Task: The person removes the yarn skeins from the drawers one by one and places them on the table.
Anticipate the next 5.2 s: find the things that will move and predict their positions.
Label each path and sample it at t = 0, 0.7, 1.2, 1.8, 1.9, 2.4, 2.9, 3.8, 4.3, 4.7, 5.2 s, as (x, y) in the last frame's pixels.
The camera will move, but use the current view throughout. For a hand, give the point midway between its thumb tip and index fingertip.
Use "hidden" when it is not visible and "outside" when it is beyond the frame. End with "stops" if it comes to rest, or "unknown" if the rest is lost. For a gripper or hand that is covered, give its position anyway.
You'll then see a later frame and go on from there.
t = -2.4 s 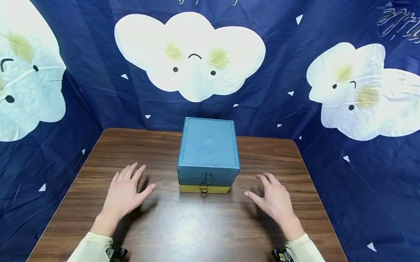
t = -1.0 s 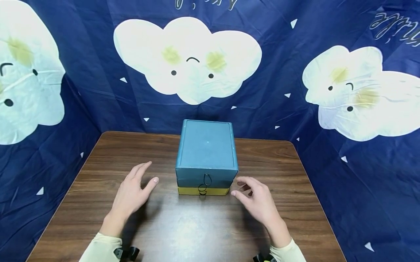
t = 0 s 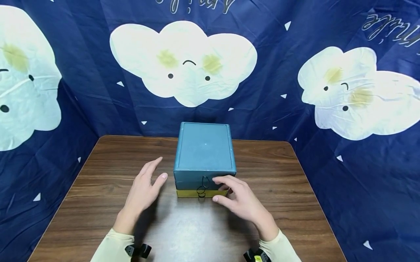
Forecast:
blue plastic drawer: (204, 180) (204, 180) (204, 180) (204, 181) (204, 182) (204, 184) (204, 190) (203, 200) (204, 205) (205, 209) (204, 211)
left hand: (157, 166) (163, 161) (168, 160) (172, 160) (172, 160) (172, 159) (172, 158) (172, 153) (174, 147) stops
right hand: (207, 190) (201, 191) (198, 192) (198, 193) (198, 193) (198, 198) (198, 206) (197, 218) (198, 224) (199, 229) (206, 229)

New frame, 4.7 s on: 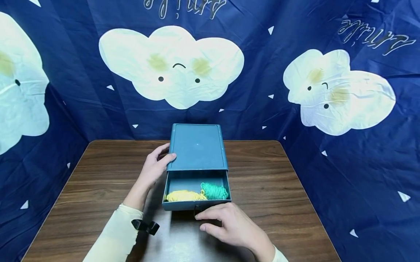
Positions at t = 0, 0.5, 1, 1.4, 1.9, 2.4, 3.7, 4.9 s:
green yarn skein: (215, 191) (215, 191) (215, 191) (215, 191) (210, 192) (211, 194) (223, 172) (234, 171)
right hand: (192, 225) (198, 225) (204, 200) (200, 190) (197, 194) (199, 195) (219, 164) (230, 162)

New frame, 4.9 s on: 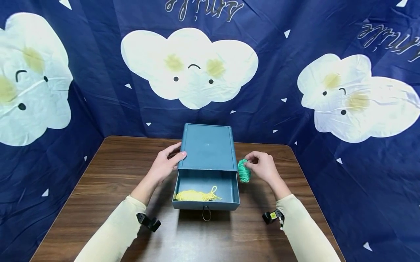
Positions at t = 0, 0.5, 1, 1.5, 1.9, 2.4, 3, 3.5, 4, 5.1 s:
right hand: (240, 162) (236, 164) (235, 168) (234, 166) (236, 162) (238, 156) (236, 153) (225, 155) (213, 166) (190, 192)

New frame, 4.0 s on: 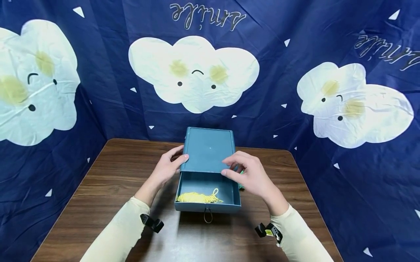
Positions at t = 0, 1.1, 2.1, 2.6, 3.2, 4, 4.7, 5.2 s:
yellow yarn skein: (196, 198) (196, 198) (196, 198) (195, 198) (194, 197) (196, 194) (204, 188) (214, 181)
right hand: (217, 169) (195, 195) (194, 197) (192, 198) (189, 196) (192, 194) (202, 189) (213, 182)

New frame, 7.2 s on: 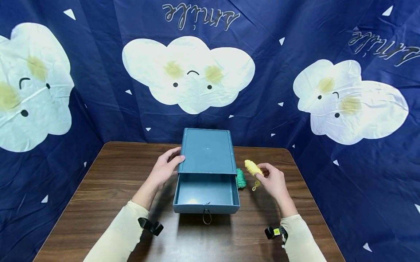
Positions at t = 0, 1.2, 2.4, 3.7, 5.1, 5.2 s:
yellow yarn skein: (253, 169) (252, 177) stops
right hand: (251, 171) (250, 179) (256, 175) (237, 175) (204, 207) (202, 210)

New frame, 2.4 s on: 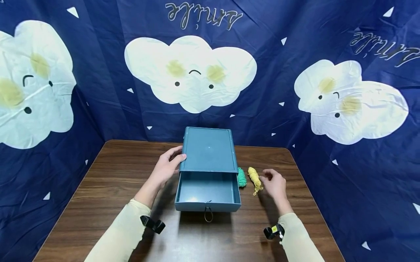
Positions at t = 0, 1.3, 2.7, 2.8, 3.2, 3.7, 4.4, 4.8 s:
blue plastic drawer: (208, 207) (208, 207) (208, 207) (208, 207) (208, 207) (208, 204) (208, 199) (208, 192)
right hand: (257, 174) (239, 174) (207, 205) (205, 209) (198, 219) (197, 223) (198, 215) (200, 206)

